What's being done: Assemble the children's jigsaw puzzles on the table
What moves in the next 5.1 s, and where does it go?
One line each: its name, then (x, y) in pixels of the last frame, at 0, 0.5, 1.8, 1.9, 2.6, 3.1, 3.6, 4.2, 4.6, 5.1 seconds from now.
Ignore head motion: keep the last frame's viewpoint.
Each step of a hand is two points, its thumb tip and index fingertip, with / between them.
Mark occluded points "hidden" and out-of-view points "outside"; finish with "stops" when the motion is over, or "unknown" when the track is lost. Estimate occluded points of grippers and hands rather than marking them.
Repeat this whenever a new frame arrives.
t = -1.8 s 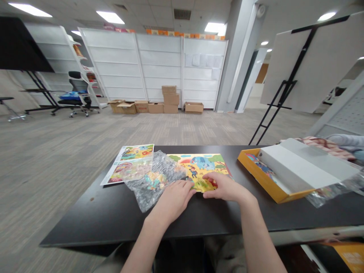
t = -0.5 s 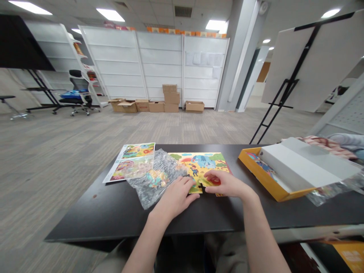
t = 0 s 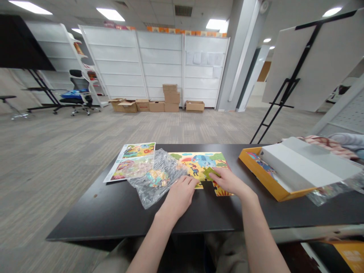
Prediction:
yellow-green puzzle piece: (209, 174) (209, 174) (196, 175) (195, 175) (196, 186) (192, 198) (182, 207) hidden hidden hidden
green and yellow edge puzzle piece: (198, 186) (198, 186) (194, 188) (191, 186) (193, 199) hidden hidden hidden hidden hidden
yellow and blue puzzle piece: hidden hidden hidden hidden (192, 179) (193, 180) (191, 185) (188, 194) (191, 194) (186, 190)
left hand: (193, 187)/(198, 185) (191, 186)/(197, 186) (188, 192)/(193, 191) (187, 191)/(192, 190) (192, 208)/(187, 190) (194, 211)/(192, 191) (178, 218)/(183, 200) (188, 206)/(186, 174) (194, 203)/(194, 183) (217, 200)/(218, 186)
right hand: (209, 174)/(214, 180) (209, 172)/(213, 179) (197, 175)/(198, 180) (197, 175)/(197, 180) (196, 189)/(190, 184) (196, 184)/(191, 181) (194, 194)/(190, 182) (197, 198)/(190, 186) (220, 181)/(221, 171) (229, 178)/(227, 177)

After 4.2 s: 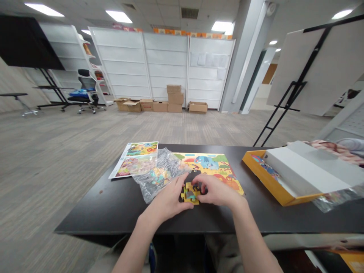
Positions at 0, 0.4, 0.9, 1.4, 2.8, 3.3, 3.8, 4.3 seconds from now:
orange striped puzzle piece: (226, 192) (226, 192) (226, 192) (229, 190) (226, 189) (197, 192) (195, 194) (204, 200)
green-backed puzzle section: hidden (232, 180) (235, 184) (238, 185) (235, 183) (236, 185) (235, 185) (236, 177)
left hand: (190, 206)/(190, 174) (197, 203)/(198, 184) (220, 201)/(221, 188) (223, 194)/(223, 190) (224, 198)/(225, 179) (193, 197)/(197, 185) (192, 200)/(195, 191) (205, 208)/(201, 195)
right hand: (200, 198)/(193, 186) (224, 183)/(224, 172) (233, 180)/(231, 178) (240, 185)/(237, 183) (239, 189)/(238, 186) (238, 192)/(237, 186) (237, 191)/(236, 186) (241, 175)/(242, 181)

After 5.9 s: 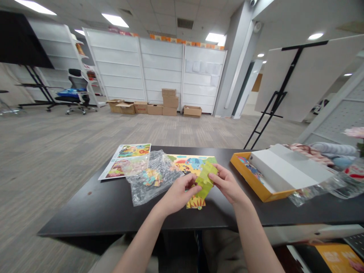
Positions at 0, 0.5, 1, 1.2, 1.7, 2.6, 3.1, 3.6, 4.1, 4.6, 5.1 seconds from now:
green-backed puzzle section: (206, 177) (204, 178) (205, 173) (211, 166) (196, 193) hidden hidden hidden hidden hidden hidden
stack of yellow-orange puzzle pieces: hidden hidden hidden hidden (193, 202) (193, 202) (192, 202) (191, 201) (191, 195) (187, 185) (175, 174)
left hand: (201, 187)/(200, 188) (199, 182)/(199, 185) (194, 183)/(193, 186) (191, 182)/(190, 184) (180, 174)/(180, 172) (190, 214)/(193, 193) (193, 217)/(193, 195) (192, 217)/(191, 194) (184, 204)/(193, 183) (159, 185)/(160, 188) (173, 181)/(174, 184)
right hand: (209, 174)/(206, 169) (207, 174)/(203, 167) (205, 176)/(202, 170) (210, 170)/(209, 168) (195, 198)/(189, 195) (195, 201)/(196, 189) (192, 205)/(194, 194) (188, 206)/(191, 194) (191, 191)/(190, 188) (188, 180)/(191, 177) (172, 176)/(175, 176)

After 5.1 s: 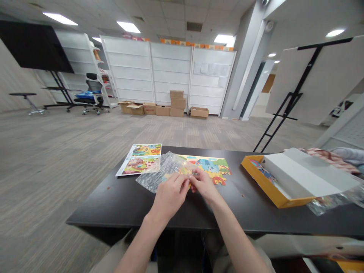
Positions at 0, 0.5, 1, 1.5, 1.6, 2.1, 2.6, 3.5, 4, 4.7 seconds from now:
assembled animal jigsaw puzzle: (207, 167) (207, 167) (206, 167) (211, 173) stops
left hand: (186, 181)/(187, 184) (179, 176)/(183, 171) (213, 183)/(211, 179) (214, 192)/(212, 186) (214, 191)/(213, 186) (216, 190)/(215, 187) (216, 198)/(216, 187) (217, 203)/(219, 185) (217, 203)/(217, 178) (213, 196)/(222, 181)
right hand: (185, 175)/(187, 175) (191, 188)/(185, 178) (218, 186)/(218, 175) (228, 197)/(227, 185) (229, 197)/(228, 186) (229, 192)/(232, 189) (227, 197)/(227, 187) (230, 195)/(225, 181) (225, 199)/(221, 183) (216, 186)/(215, 184)

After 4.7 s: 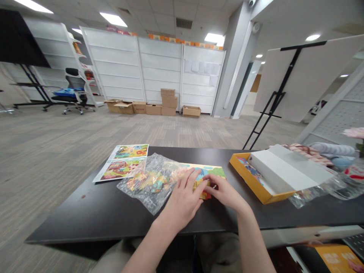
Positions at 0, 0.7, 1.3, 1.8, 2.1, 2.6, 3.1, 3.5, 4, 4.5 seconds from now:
clear plastic bag of puzzle pieces: (152, 182) (146, 177) (150, 181) stops
bunch of lion puzzle pieces: (204, 191) (163, 179) hidden hidden hidden hidden hidden hidden hidden hidden
bunch of blue-green puzzle pieces: hidden hidden hidden hidden hidden hidden (217, 182) (210, 186) (203, 197) (201, 207)
left hand: (199, 197)/(208, 182) (166, 186)/(172, 181) (193, 198)/(200, 192) (203, 189)/(204, 179) (203, 192)/(202, 184) (211, 197)/(210, 180) (211, 194)/(211, 179) (205, 195)/(205, 170) (199, 205)/(207, 189) (200, 220)/(202, 206)
right hand: (203, 187)/(202, 184) (159, 183)/(159, 178) (199, 180)/(194, 176) (224, 180)/(223, 178) (221, 176)/(223, 174) (217, 181)/(218, 174) (223, 171)/(223, 168) (213, 178)/(215, 176) (199, 191)/(199, 182) (218, 178)/(222, 172)

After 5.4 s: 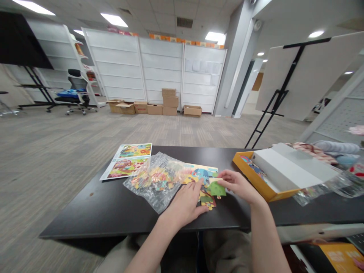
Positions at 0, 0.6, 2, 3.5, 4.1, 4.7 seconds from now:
clear plastic bag of puzzle pieces: (158, 180) (158, 180) (158, 180) (154, 176) (150, 175) (153, 182)
bunch of blue-green puzzle pieces: (207, 201) (207, 202) (208, 199) (195, 189) (155, 179) hidden
green corner puzzle piece: (217, 188) (208, 200) hidden hidden hidden hidden
left hand: (209, 209)/(206, 182) (208, 211)/(207, 195) (206, 210)/(203, 178) (176, 189)/(183, 179) (168, 183)/(173, 178) (202, 199)/(209, 187)
right hand: (217, 180)/(219, 180) (213, 174)/(211, 167) (206, 188)/(211, 188) (195, 183)/(200, 180) (158, 183)/(158, 187) (200, 189)/(198, 186)

